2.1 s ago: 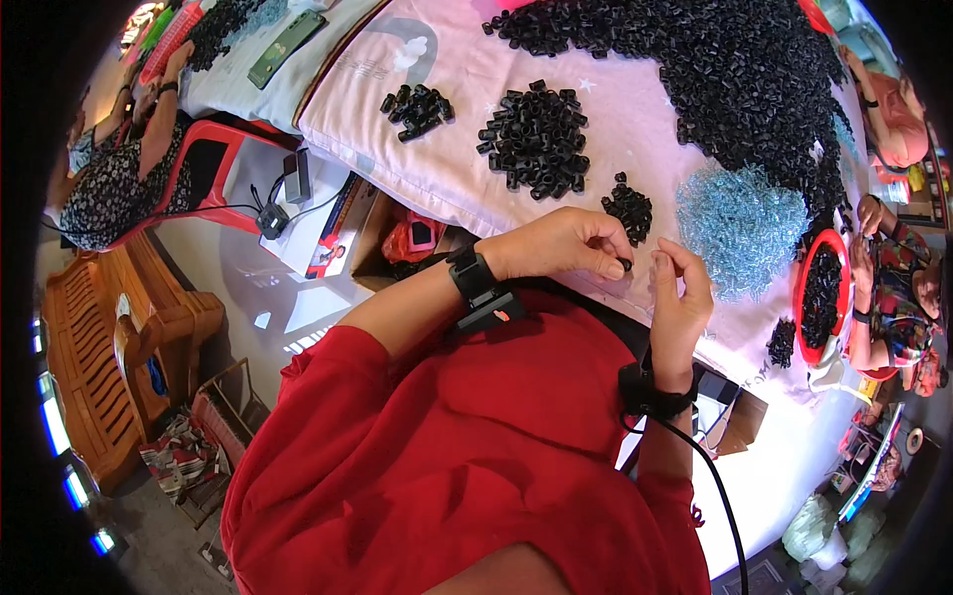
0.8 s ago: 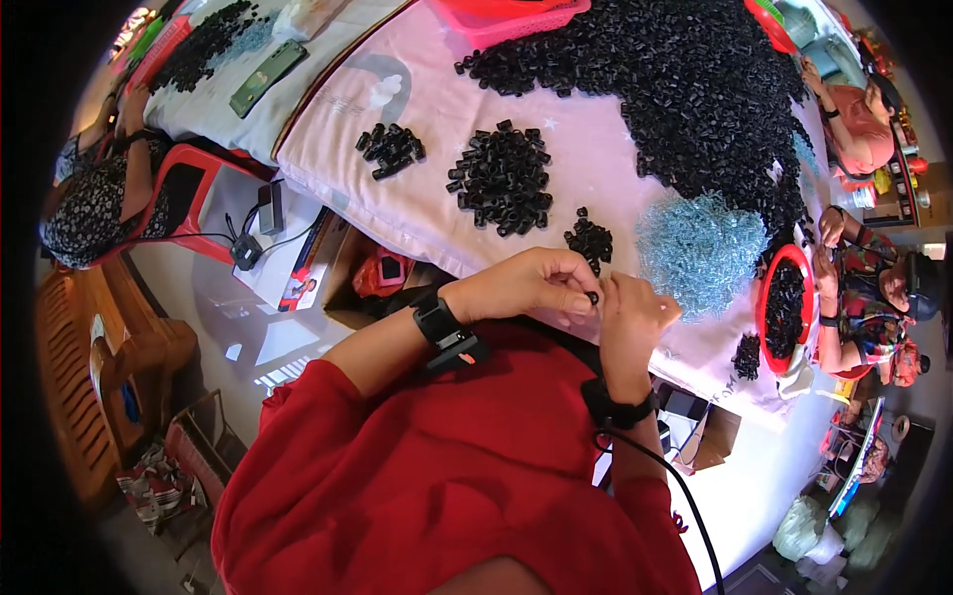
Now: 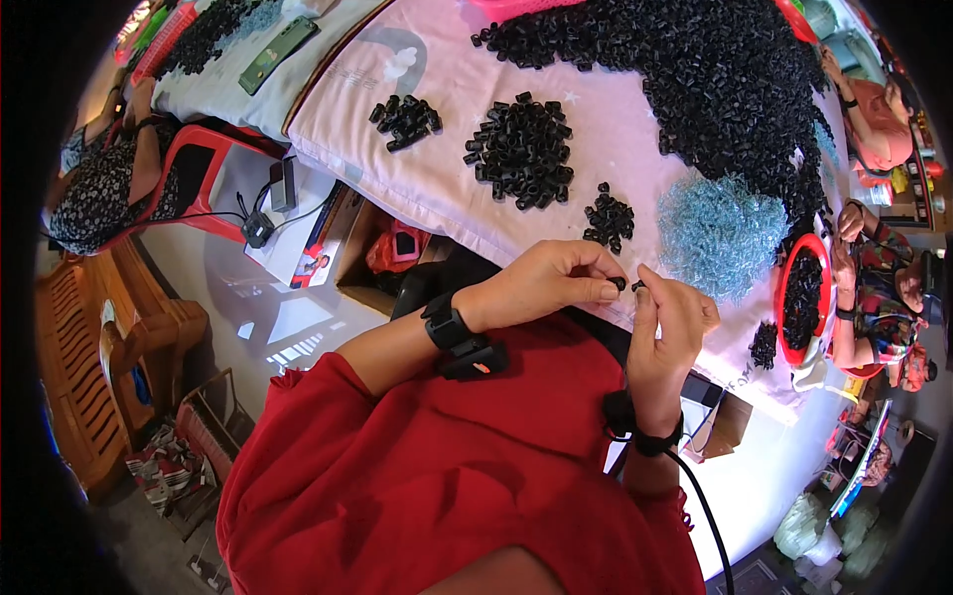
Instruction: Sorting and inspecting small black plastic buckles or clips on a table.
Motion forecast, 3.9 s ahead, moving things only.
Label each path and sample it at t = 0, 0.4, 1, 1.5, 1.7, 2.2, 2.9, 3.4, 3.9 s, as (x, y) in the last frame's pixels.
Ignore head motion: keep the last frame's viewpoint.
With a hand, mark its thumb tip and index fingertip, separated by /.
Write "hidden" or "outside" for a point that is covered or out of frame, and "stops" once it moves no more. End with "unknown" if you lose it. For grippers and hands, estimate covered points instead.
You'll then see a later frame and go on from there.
black plastic buckle body: (618, 283) (620, 285) (621, 286) (626, 294) (624, 294) (617, 302) (608, 312) (606, 317) (605, 289)
left hand: (611, 292)/(620, 283) (613, 295)/(619, 287) (616, 298)/(622, 289) (618, 299)/(623, 302) (613, 300)/(618, 304) (618, 296)/(614, 310) (611, 293)/(610, 322) (614, 294)/(607, 325) (607, 270)/(618, 286)
right hand: (641, 294)/(643, 273) (636, 292)/(636, 272) (633, 293)/(634, 276) (631, 304)/(636, 281) (612, 315)/(633, 285) (599, 314)/(623, 293) (594, 313)/(614, 317) (587, 315)/(610, 317) (647, 277)/(656, 267)

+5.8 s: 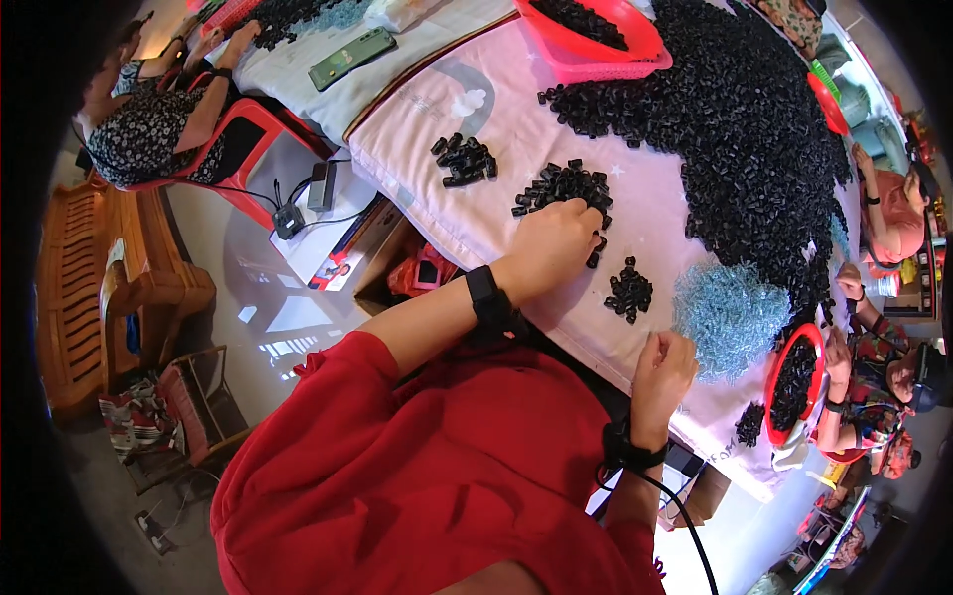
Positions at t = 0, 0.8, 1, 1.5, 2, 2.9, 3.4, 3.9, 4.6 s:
left hand: (595, 239)/(593, 231) (598, 241)/(588, 235) (602, 236)/(591, 230) (624, 315)/(626, 324) (620, 327)/(628, 329) (614, 337)/(624, 341) (608, 340)/(619, 347) (613, 333)/(618, 342) (615, 332)/(617, 341)
right hand: (654, 339)/(659, 340) (653, 343)/(660, 343) (657, 344)/(663, 343) (657, 345)/(663, 338) (649, 341)/(653, 332) (648, 330)/(654, 317) (626, 327)/(635, 319) (636, 341)/(640, 324) (634, 342)/(634, 327)

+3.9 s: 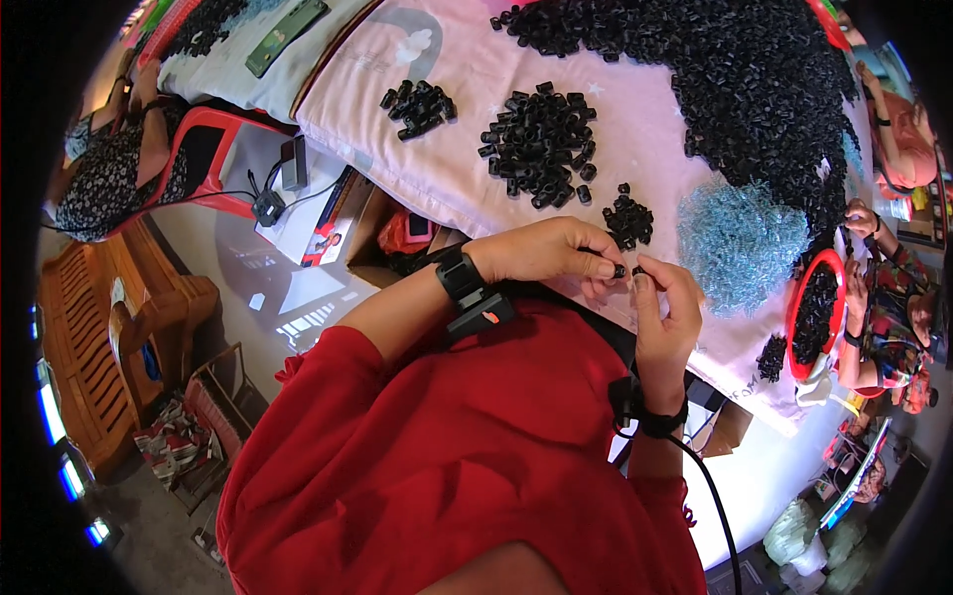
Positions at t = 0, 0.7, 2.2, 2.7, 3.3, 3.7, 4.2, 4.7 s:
black plastic buckle body: (619, 271) (621, 270) (627, 276) (616, 287) stops
left hand: (612, 274)/(621, 282) (615, 271)/(619, 280) (621, 280)/(620, 292) (625, 275)/(619, 291) (625, 275)/(618, 294) (626, 273)/(618, 292) (632, 274)/(628, 289) (622, 273)/(611, 298)
right hand: (639, 281)/(642, 262) (638, 282)/(636, 266) (633, 282)/(635, 267) (631, 289)/(631, 271) (624, 295)/(636, 271) (609, 296)/(638, 272) stops

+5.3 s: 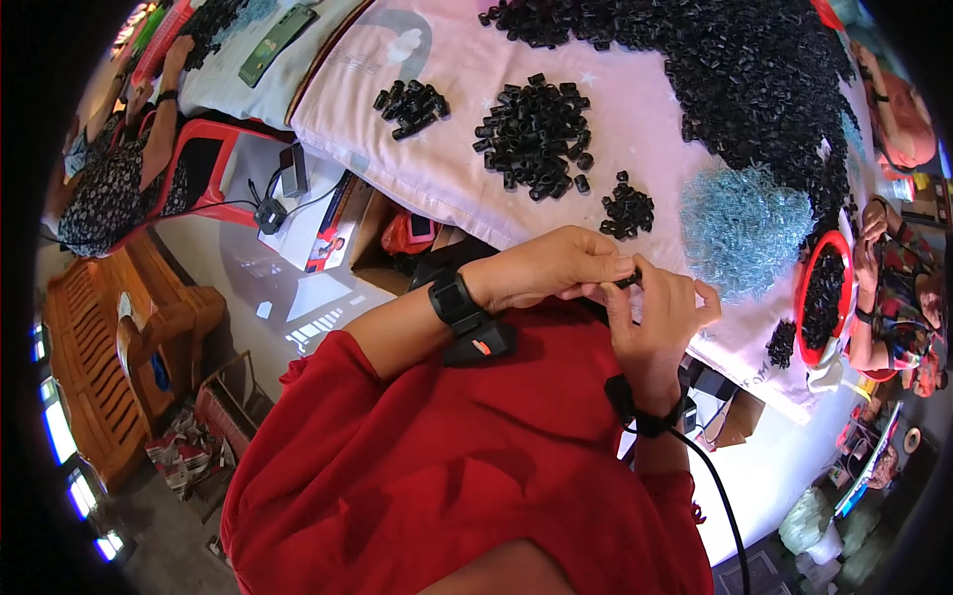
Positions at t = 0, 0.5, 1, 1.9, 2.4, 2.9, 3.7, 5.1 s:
black plastic buckle body: (627, 280) (612, 271) (618, 257) hidden hidden hidden hidden hidden
left hand: (631, 261)/(618, 291) (616, 258)/(611, 280) (611, 253)/(615, 263) (598, 187)/(619, 220) (403, 81)/(394, 64) (364, 74)/(365, 61) (581, 193)/(591, 183) (619, 249)/(627, 251)
right hand: (611, 280)/(638, 261) (653, 268)/(665, 256) (695, 253)/(697, 240) (656, 246)/(655, 230) (658, 245)/(656, 228) (657, 248)/(656, 232) (655, 251)/(654, 234) (634, 256)/(635, 238)

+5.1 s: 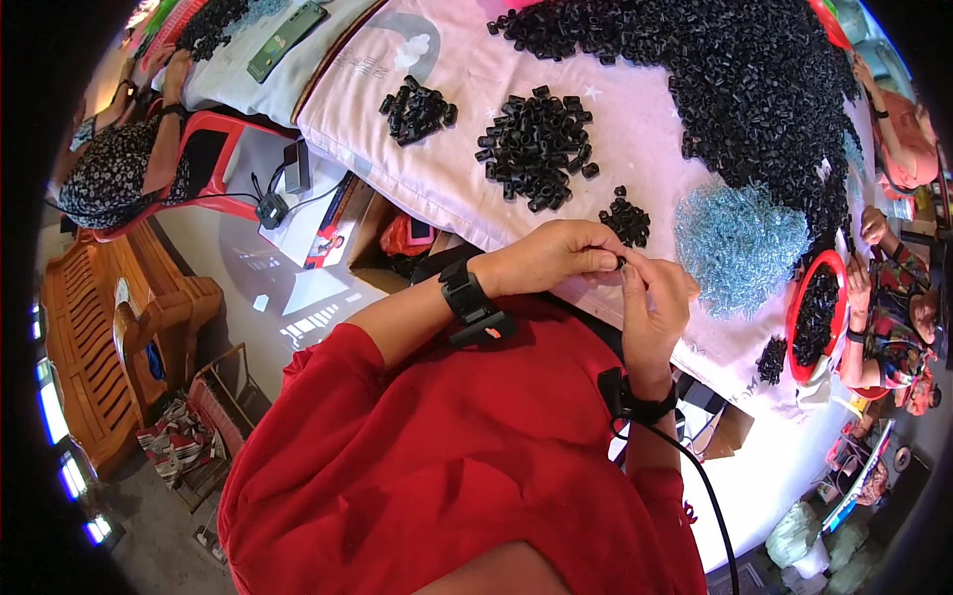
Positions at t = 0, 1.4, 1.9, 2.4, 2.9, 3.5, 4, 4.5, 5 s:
black plastic buckle body: (619, 262) (617, 270) (622, 311) (622, 305) (624, 306) (623, 312) (624, 316) (619, 319) (614, 322)
small black plastic insert: hidden hidden hidden (661, 303) (638, 307) (631, 311) stops
left hand: (615, 264)/(622, 266) (611, 275)/(620, 276) (614, 317)/(628, 316) (614, 307)/(625, 310) (615, 309)/(625, 309) (614, 316)/(622, 316) (614, 317)/(619, 324) stops
right hand: (629, 271)/(630, 253) (650, 264)/(655, 263) (635, 277)/(640, 274) (659, 309)/(669, 296) (639, 313)/(643, 294) (633, 318)/(634, 301) (632, 325)/(636, 306) (601, 332)/(628, 320) (606, 328)/(631, 318)

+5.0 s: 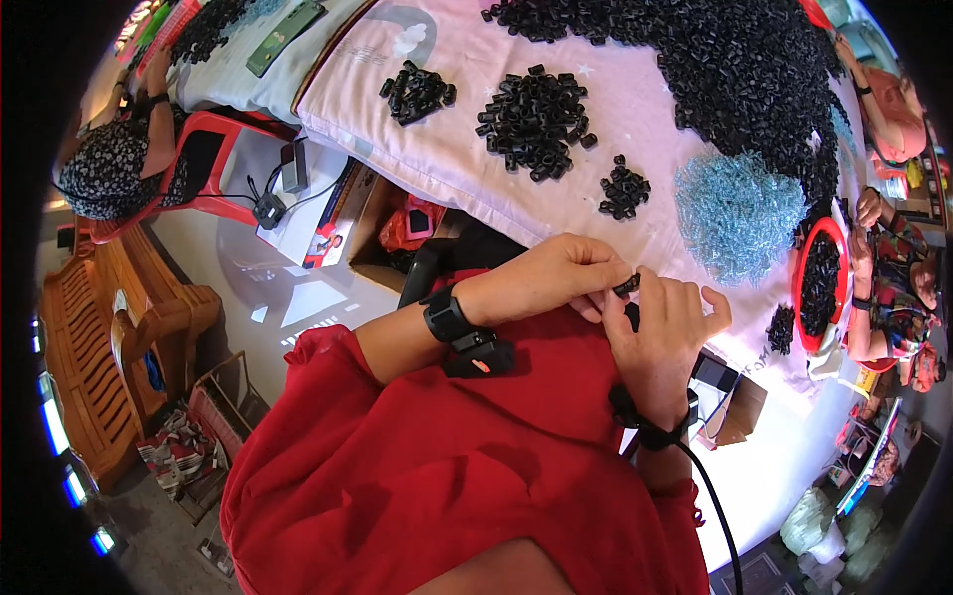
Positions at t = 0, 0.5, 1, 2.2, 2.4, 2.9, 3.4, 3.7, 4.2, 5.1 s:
black plastic buckle body: (625, 286) (621, 293) (627, 288) (617, 258) (617, 257) (615, 253) (617, 253) (617, 254) (618, 256) hidden
left hand: (627, 276)/(628, 294) (624, 274)/(622, 301) (626, 276)/(622, 299) (612, 259)/(619, 264) (612, 252)/(624, 255) (609, 241)/(625, 249) (610, 247)/(627, 253) (606, 244)/(617, 255) (612, 260)/(625, 262) (448, 80)/(435, 61)
right hand: (617, 292)/(642, 279) (613, 295)/(632, 305) (612, 293)/(633, 299) (676, 265)/(681, 238) (686, 260)/(692, 244) (678, 245)/(680, 236) (683, 242)/(684, 238) (687, 246)/(689, 244) (688, 232)/(692, 229) (646, 247)/(644, 231)

